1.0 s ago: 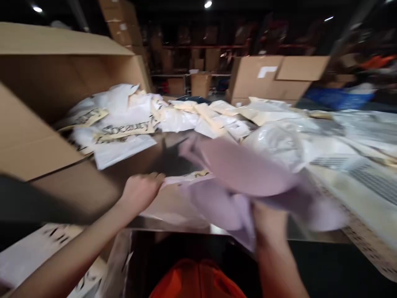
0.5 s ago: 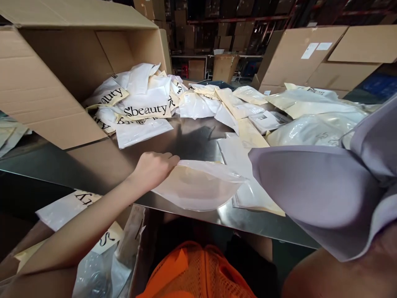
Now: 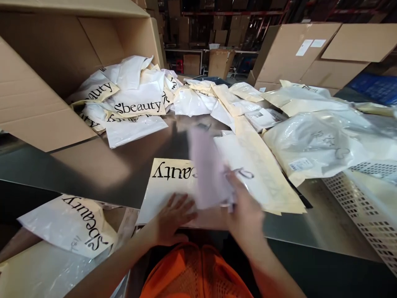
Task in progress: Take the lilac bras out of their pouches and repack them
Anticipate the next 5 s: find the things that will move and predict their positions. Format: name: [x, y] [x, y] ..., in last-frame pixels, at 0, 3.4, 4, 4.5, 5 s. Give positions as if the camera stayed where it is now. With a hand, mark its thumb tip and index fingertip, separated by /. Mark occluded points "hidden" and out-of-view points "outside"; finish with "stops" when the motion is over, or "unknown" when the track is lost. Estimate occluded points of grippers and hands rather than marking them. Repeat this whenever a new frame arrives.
lilac bra: [210, 170] hidden hidden [204, 194] [222, 195]

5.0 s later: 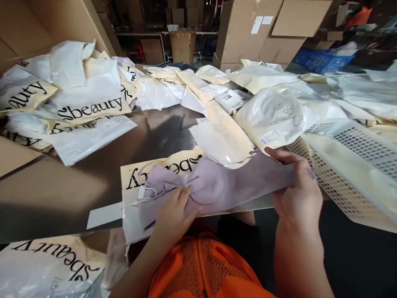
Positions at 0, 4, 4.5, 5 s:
lilac bra: [205, 186] [204, 243] [191, 213] [178, 184]
cream and clear beauty pouch: [158, 182] [181, 180] [203, 176] [177, 178]
left hand: [200, 206]/[195, 186] [179, 216]/[193, 199] [183, 211]/[195, 197] [128, 202]/[134, 199]
right hand: [300, 157]/[277, 155] [192, 193]/[192, 197] unknown

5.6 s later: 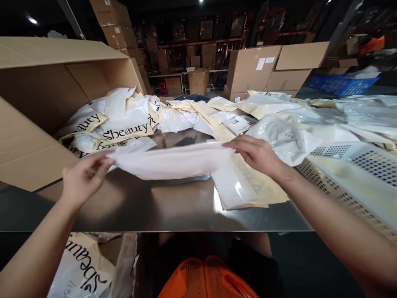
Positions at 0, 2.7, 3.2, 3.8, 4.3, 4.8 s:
cream and clear beauty pouch: [171, 161] hidden hidden [297, 104] stops
cream and clear beauty pouch: [131, 146] [131, 146] [131, 146] [147, 182] [153, 192] [143, 213]
right hand: [234, 150]/[224, 146] [214, 203]/[210, 196] unknown

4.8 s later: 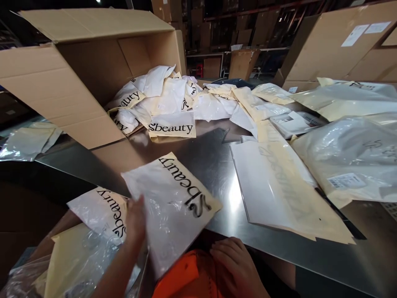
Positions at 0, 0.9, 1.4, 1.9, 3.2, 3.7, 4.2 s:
cream and clear beauty pouch: [171, 207] [199, 198] [199, 200] [208, 203] [213, 203] [156, 226] [92, 251]
lilac bra: hidden [200, 202] [199, 203] [208, 207] hidden [216, 206] [218, 192]
left hand: [141, 192]/[147, 194] [217, 267]/[207, 272] [230, 248]/[226, 268] [156, 223]/[150, 232] [180, 175]/[175, 166] unknown
right hand: [224, 258]/[210, 252] [227, 250]/[231, 267] [231, 248]/[225, 255] [257, 234]/[269, 240] unknown

